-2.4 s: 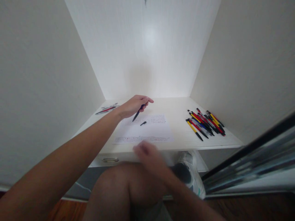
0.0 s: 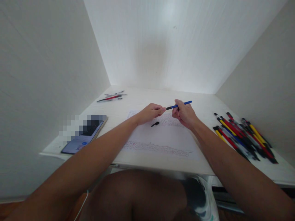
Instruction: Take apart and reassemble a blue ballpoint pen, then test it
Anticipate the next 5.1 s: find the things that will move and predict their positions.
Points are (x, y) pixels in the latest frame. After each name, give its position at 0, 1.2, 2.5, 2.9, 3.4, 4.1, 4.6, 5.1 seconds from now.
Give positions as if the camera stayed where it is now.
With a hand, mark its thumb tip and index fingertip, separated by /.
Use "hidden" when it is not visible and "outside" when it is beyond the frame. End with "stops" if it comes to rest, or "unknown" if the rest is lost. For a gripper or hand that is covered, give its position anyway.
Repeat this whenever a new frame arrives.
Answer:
blue pen barrel: (184, 104) (179, 101) (181, 104) (179, 106) (178, 107) (177, 108) (177, 109) (180, 108)
black pen tip section: (170, 108) (164, 104) (165, 107) (163, 108) (165, 110) (165, 111) stops
left hand: (167, 109)/(157, 115) (160, 101)/(156, 113) (162, 106)/(157, 115) (165, 109)/(161, 112) (163, 109)/(161, 115) (164, 110)/(163, 111) stops
right hand: (175, 100)/(178, 111) (173, 99)/(173, 103) (169, 107)/(169, 105) (168, 110)/(169, 107) (167, 112)/(168, 109) (166, 113)/(166, 110) (167, 115)/(167, 112) (167, 114)/(169, 111)

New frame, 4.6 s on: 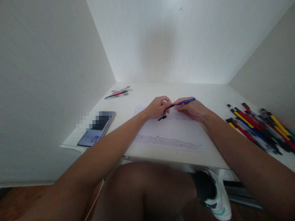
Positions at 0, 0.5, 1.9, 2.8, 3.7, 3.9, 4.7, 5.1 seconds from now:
blue pen barrel: (186, 102) (188, 101) (193, 94) (186, 98) (188, 98) (185, 101) (183, 105) (179, 106)
thin ink refill: hidden hidden (173, 102) (173, 110) (174, 113) (174, 113) (177, 115) (177, 109)
black pen tip section: (170, 107) (171, 105) (158, 106) (161, 107) (158, 105) (160, 105) hidden hidden
left hand: (171, 103)/(170, 106) (171, 102)/(170, 106) (162, 106)/(163, 104) (162, 102)/(162, 105) (164, 107)/(164, 108) (167, 107)/(164, 109) (165, 111)/(166, 114) (166, 106)/(168, 109)
right hand: (174, 108)/(174, 105) (175, 107)/(177, 104) (183, 96)/(185, 96) (181, 96)/(180, 102) (184, 97)/(184, 98) (184, 101)/(185, 102) (183, 104)/(184, 105) (175, 107)/(185, 112)

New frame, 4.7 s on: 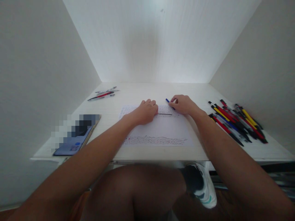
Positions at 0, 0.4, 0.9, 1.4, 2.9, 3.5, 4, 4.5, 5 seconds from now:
thin ink refill: (165, 114) (164, 108) (173, 95) (184, 129) (197, 125) (167, 125) (165, 126) (163, 128) (163, 128)
left hand: (153, 111)/(154, 113) (154, 106)/(155, 108) (159, 102)/(153, 102) (159, 108)/(156, 109) (159, 109)/(157, 111) stops
right hand: (170, 103)/(171, 104) (162, 106)/(172, 110) (167, 99)/(171, 102) (175, 133)/(177, 134) (200, 119)/(197, 126) (158, 125)/(165, 124) (154, 134)/(156, 135) stops

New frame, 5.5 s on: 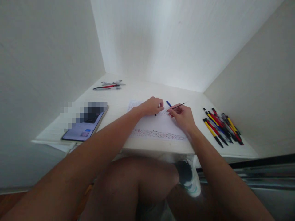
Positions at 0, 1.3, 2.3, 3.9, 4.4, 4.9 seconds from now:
thin ink refill: (176, 107) (175, 109) (175, 110) (190, 105) (185, 105) (183, 106)
left hand: (163, 107)/(162, 109) (165, 112)/(162, 111) (164, 111)/(162, 111) (154, 100)/(156, 101) (155, 105)/(155, 106) (154, 103)/(154, 103)
right hand: (169, 110)/(170, 110) (168, 114)/(169, 115) (168, 114)/(169, 114) (185, 104)/(182, 105) (180, 105)/(178, 106) (178, 106)/(177, 107)

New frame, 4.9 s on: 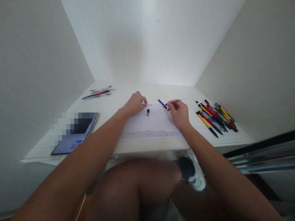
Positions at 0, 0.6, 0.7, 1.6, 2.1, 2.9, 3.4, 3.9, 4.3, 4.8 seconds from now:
left hand: (145, 104)/(146, 104) (144, 104)/(146, 106) (143, 104)/(146, 106) (157, 101)/(157, 105) (157, 101)/(157, 105) (161, 104)/(161, 105) (162, 105)/(162, 105) (162, 105)/(162, 106) (163, 106)/(163, 106) (166, 107)/(164, 106)

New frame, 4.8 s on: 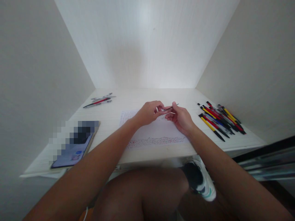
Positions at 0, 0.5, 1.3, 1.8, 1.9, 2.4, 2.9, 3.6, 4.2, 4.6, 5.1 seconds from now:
blue pen barrel: (164, 109) (164, 109) (166, 110) (167, 114) (168, 114) (167, 110) (167, 110) (168, 110) (174, 105) (180, 103) (183, 101)
thin ink refill: (170, 108) (166, 109) (162, 108) stops
left hand: (167, 112)/(165, 111) (164, 111)/(164, 111) (161, 110)/(162, 109) (160, 111)/(161, 110) (160, 110)/(161, 110) (160, 108)/(161, 108) stops
right hand: (171, 103)/(165, 110) (170, 104)/(169, 104) (163, 115)/(160, 113) (168, 115)/(165, 114) (168, 114)/(165, 114) (172, 113)/(165, 109) (172, 113)/(166, 112) (172, 114)/(164, 111) (171, 107)/(172, 108) (177, 101)/(178, 103) (176, 101)/(179, 102)

